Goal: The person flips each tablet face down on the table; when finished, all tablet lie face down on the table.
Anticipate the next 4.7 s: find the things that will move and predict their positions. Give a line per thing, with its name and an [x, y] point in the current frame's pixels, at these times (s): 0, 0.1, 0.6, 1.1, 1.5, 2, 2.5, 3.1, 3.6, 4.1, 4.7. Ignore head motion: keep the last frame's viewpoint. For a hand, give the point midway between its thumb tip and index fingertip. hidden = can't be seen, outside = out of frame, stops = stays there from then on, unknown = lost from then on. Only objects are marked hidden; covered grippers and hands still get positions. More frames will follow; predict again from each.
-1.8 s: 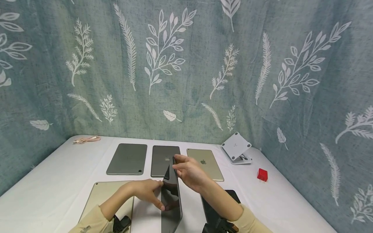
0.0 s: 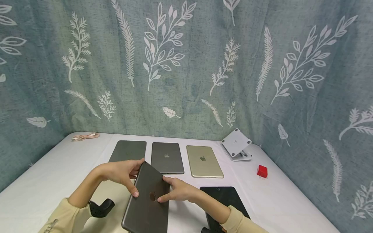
space gray tablet with black screen: [149, 201] [149, 201] [157, 205] [170, 208] stops
space gray tablet with black screen: [226, 205] [226, 205] [226, 205] [226, 205] [226, 205] [226, 205] [228, 213] [228, 213] [228, 212] [232, 208] [236, 206]
left hand: [149, 171] [149, 172] [152, 181] [155, 194] [156, 198] [182, 199] [208, 205] [209, 207] [209, 207] [209, 206] [218, 209]
right hand: [166, 185] [167, 185] [173, 187] [179, 189] [180, 189] [198, 183] [223, 189] [234, 192] [237, 185] [240, 175] [240, 169]

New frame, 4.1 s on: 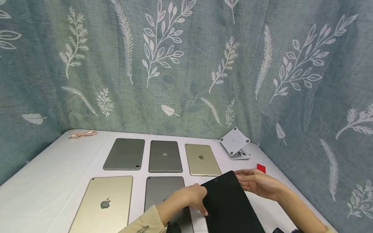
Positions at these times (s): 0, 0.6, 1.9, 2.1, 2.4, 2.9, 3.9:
space gray tablet with black screen: [231, 206] [235, 204] [220, 201] [215, 201] [212, 202] [208, 204] [219, 207]
left hand: [208, 204] [216, 207] [217, 170] [214, 172] [208, 174] [203, 177] [204, 192]
right hand: [238, 173] [239, 167] [221, 184] [218, 188] [216, 191] [215, 193] [224, 194]

